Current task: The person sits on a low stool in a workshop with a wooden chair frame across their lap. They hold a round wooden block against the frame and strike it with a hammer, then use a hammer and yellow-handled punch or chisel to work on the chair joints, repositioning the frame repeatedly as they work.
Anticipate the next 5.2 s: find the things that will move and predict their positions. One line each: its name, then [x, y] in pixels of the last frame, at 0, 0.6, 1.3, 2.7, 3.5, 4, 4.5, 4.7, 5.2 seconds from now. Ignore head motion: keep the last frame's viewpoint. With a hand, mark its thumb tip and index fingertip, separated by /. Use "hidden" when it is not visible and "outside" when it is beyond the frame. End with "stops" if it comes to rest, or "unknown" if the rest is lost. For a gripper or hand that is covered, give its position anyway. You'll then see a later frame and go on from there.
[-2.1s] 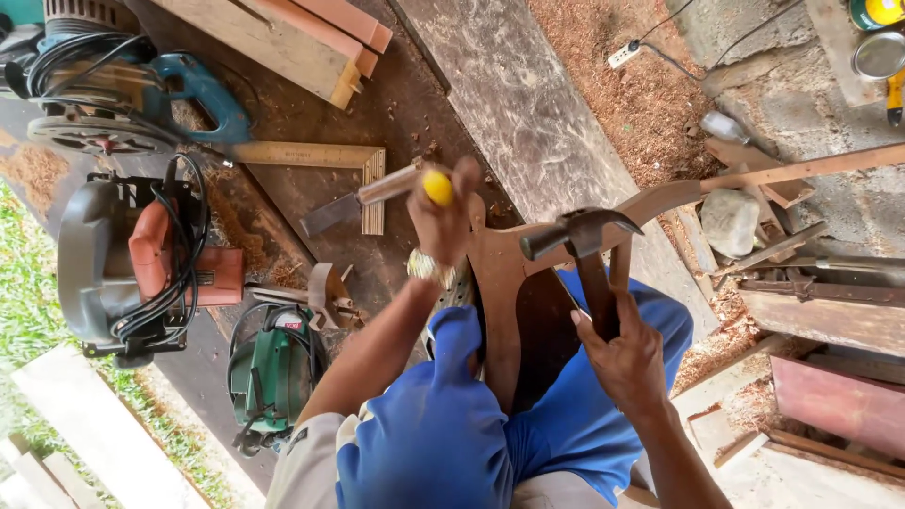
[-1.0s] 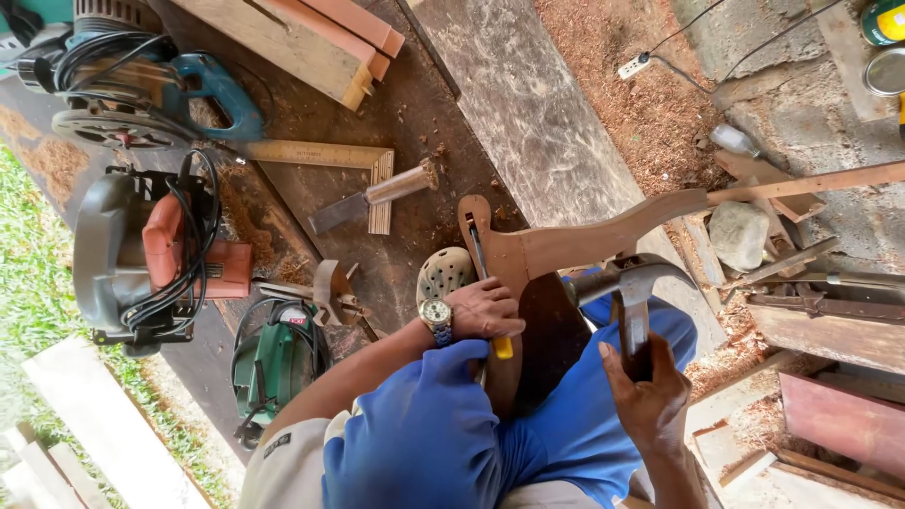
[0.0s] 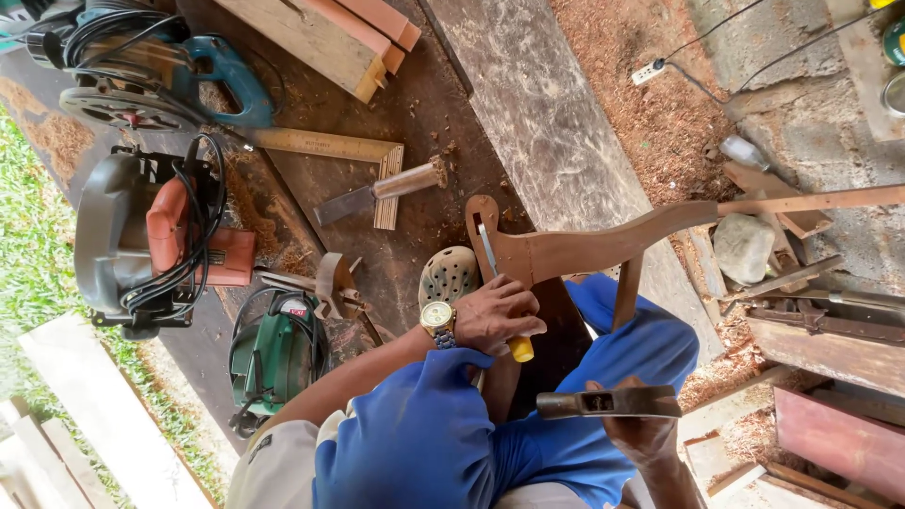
claw hammer: [622, 404] [583, 349] [568, 367] [589, 355] [656, 348] stops
yellow-handled chisel: [505, 300] [500, 294] [496, 291] [430, 216] stops
wide chisel with round wooden handle: [382, 191] [382, 191] [382, 191] [355, 201] [503, 205] [500, 213] stops
left hand: [511, 345]/[543, 330] [516, 333]/[529, 323] [510, 330]/[517, 325] [394, 181]/[400, 156] [529, 222]/[528, 177] [526, 232]/[522, 203] stops
right hand: [590, 394]/[607, 405] [579, 359]/[588, 349] [579, 363]/[580, 355] [582, 367]/[602, 366] [619, 367]/[648, 346] [621, 362]/[645, 344] [621, 361]/[645, 341] [621, 359]/[645, 337] [623, 361]/[651, 342]

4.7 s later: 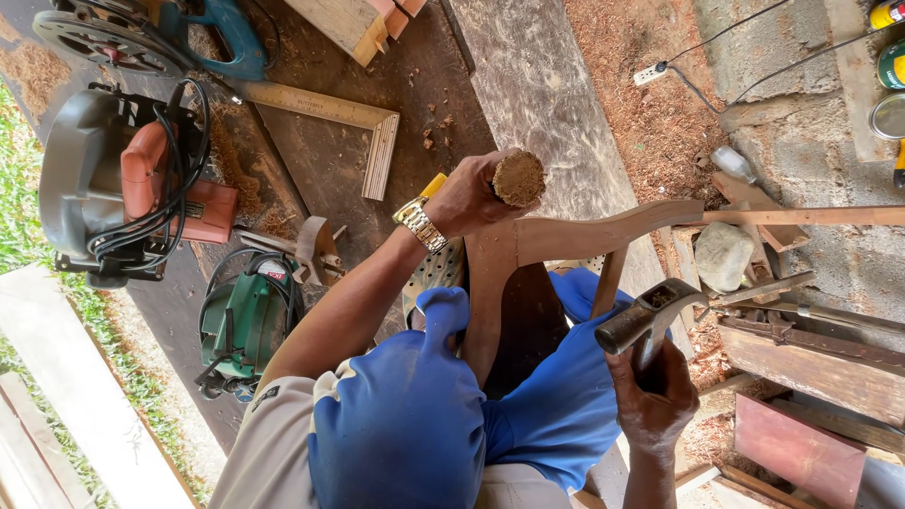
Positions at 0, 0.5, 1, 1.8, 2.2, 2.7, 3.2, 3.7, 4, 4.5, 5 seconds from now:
claw hammer: [651, 336] [652, 336] [647, 279] [598, 222] [571, 226] [596, 259] [602, 259] [589, 260] [547, 230] [622, 235] [620, 237]
wide chisel with round wooden handle: [513, 185] [515, 186] [519, 191] [513, 178] [499, 177] [498, 195] [497, 196] [497, 196] [498, 219] [524, 183] [521, 185]
left hand: [533, 210]/[531, 184] [531, 214]/[532, 185] [531, 213]/[534, 187] [528, 220]/[538, 169] [520, 217]/[526, 173] [506, 211]/[516, 170] [508, 214]/[519, 181] [506, 209]/[511, 189] [514, 234]/[522, 201] [540, 214]/[543, 185] [541, 212]/[538, 188]
right hand: [617, 347]/[643, 328] [619, 350]/[648, 333] [611, 312]/[664, 278] [575, 274]/[615, 218] [564, 282]/[586, 223] [563, 287]/[591, 237] [572, 290]/[597, 241] [563, 285]/[597, 242] [552, 289]/[562, 224] [600, 281]/[650, 228] [600, 282]/[648, 232]

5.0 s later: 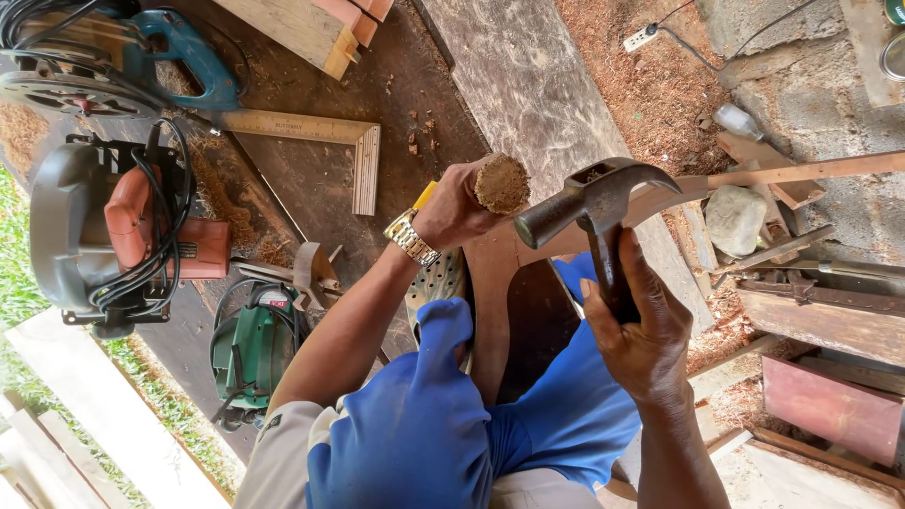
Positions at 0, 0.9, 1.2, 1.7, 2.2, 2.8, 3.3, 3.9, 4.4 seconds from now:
claw hammer: [604, 236] [560, 212] [587, 208] [536, 233] [526, 237] [532, 255] [553, 249] [602, 251] [599, 253]
wide chisel with round wooden handle: [496, 189] [506, 193] [509, 176] [487, 193] [477, 203] [472, 214] [463, 168] [495, 185] [497, 188]
left hand: [523, 214]/[517, 188] [530, 212]/[527, 184] [531, 214]/[534, 175] [516, 228]/[519, 189] [502, 235]/[507, 188] [498, 238]/[502, 206] [496, 188]/[485, 174] [521, 211]/[517, 184] [521, 215]/[518, 191]
right hand: [590, 283]/[632, 230] [567, 264]/[584, 194] [595, 262]/[621, 212] [560, 272]/[562, 223] [545, 282]/[540, 230] [543, 300]/[543, 245] [548, 294]/[566, 241] [584, 292]/[625, 245] [581, 295]/[624, 246]

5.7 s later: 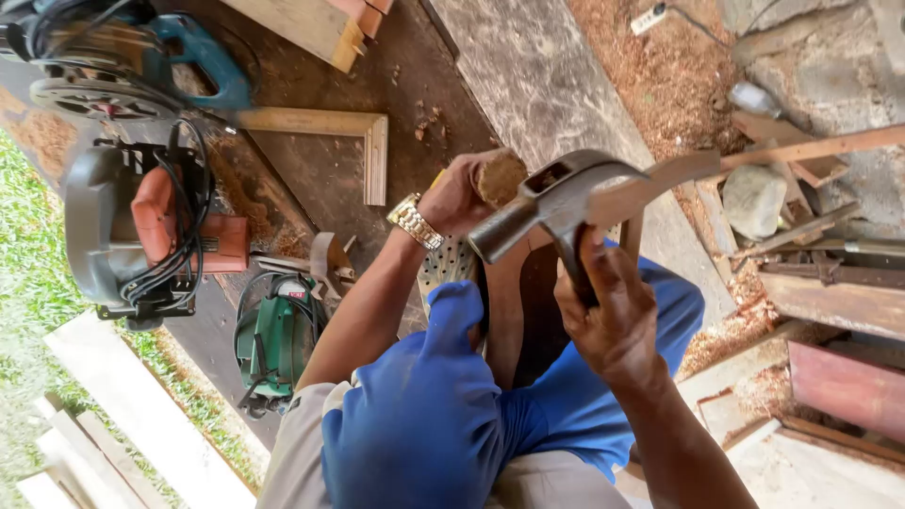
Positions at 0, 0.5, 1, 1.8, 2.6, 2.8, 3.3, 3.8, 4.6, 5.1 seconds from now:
claw hammer: [568, 238] [553, 242] [528, 233] [620, 268] [638, 319] [636, 317] [636, 319] [631, 319] [585, 304] [576, 282]
yellow-handled chisel: [429, 196] [429, 196] [429, 196] [429, 196] [429, 196] [430, 192] [418, 172] [446, 171] [494, 174] [501, 187]
wide chisel with round wooden handle: [496, 181] [491, 190] [483, 191] [469, 185] [333, 178] stops
left hand: [512, 205]/[514, 183] [510, 221]/[513, 191] [503, 229]/[510, 191] [494, 213]/[483, 172] [431, 203]/[428, 185] [429, 208]/[425, 188] [448, 173]/[419, 155] [478, 173]/[453, 144] [508, 185]/[485, 162] [522, 195]/[510, 187]
right hand: [564, 267]/[593, 223] [569, 274]/[584, 264] [546, 278]/[541, 222] [590, 293]/[616, 288] [613, 333]/[636, 321] [611, 333]/[635, 320] [612, 333]/[633, 321] [608, 330]/[629, 319] [575, 319]/[598, 306] [564, 296]/[580, 288]

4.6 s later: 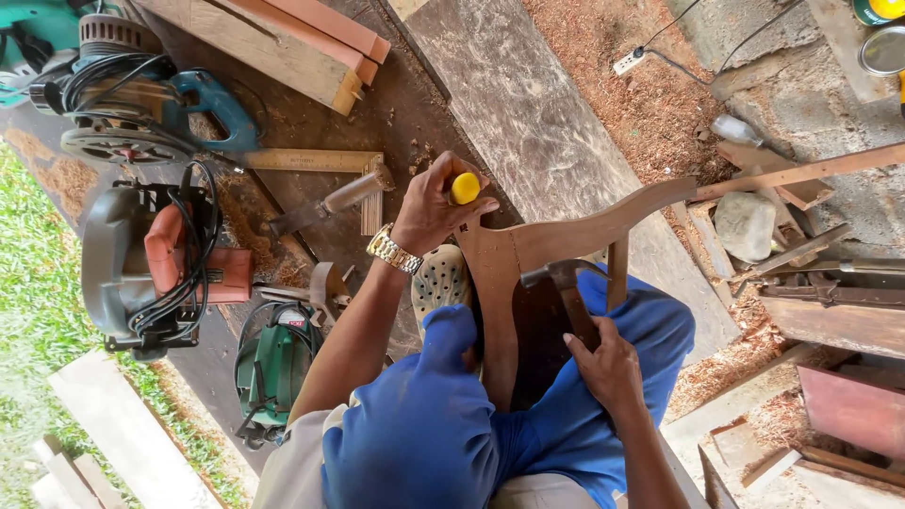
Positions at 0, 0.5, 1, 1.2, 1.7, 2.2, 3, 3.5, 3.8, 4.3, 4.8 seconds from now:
claw hammer: [580, 318] [570, 297] [582, 300] [590, 304] [612, 335] [571, 287] [530, 264] [597, 288] [618, 286] [627, 298] [641, 289]
yellow-handled chisel: [464, 194] [472, 202] [491, 215] [494, 223] [498, 235] [492, 224] [481, 234] [454, 161] [434, 162] [440, 164] [426, 132]
left hand: [495, 204]/[473, 183] [508, 213]/[497, 206] [526, 235]/[506, 222] [526, 241]/[504, 226] [523, 244]/[498, 232] [509, 232]/[498, 224] [502, 243]/[498, 225] [494, 134]/[483, 141] [466, 138]/[456, 141] [468, 141]/[464, 154] [413, 79]/[421, 104]
right hand: [570, 334]/[593, 320] [557, 311]/[574, 302] [564, 323]/[587, 324] [568, 329]/[590, 334] [575, 334]/[596, 331] [548, 306]/[573, 293] [531, 286]/[550, 269] [567, 308]/[582, 307] [582, 307]/[595, 307] [590, 319]/[604, 319] [600, 313]/[615, 308]

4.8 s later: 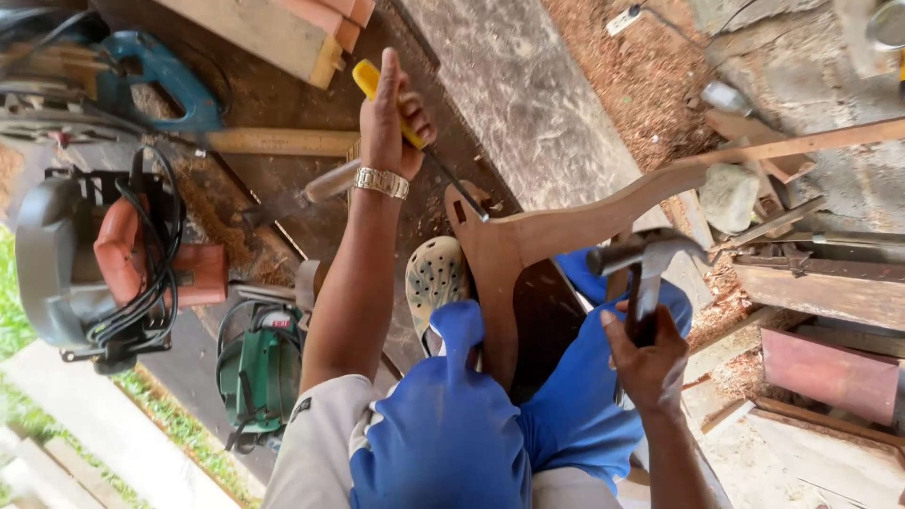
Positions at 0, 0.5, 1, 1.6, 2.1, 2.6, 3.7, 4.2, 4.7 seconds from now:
claw hammer: [645, 294] [603, 232] [567, 81] [464, 60] [455, 95] [468, 107] [428, 71] [493, 34] [537, 125]
yellow-handled chisel: [413, 134] [421, 150] [431, 136] [432, 125] [436, 145] [440, 149] [418, 147] [427, 136] [425, 183]
left hand: [393, 70]/[403, 98] [442, 105]/[434, 117] [459, 99]/[450, 109] [459, 101]/[453, 105] [457, 99]/[453, 108] [474, 123]/[468, 127] [437, 110]/[431, 122] [447, 102]/[442, 117] [460, 159]/[448, 174]
right hand: [604, 320]/[618, 314] [591, 271]/[621, 221] [545, 124]/[565, 25] [518, 97]/[463, 42] [507, 109]/[464, 59] [511, 141]/[476, 81] [464, 92]/[427, 46] [495, 50]/outside [538, 187]/[566, 153]

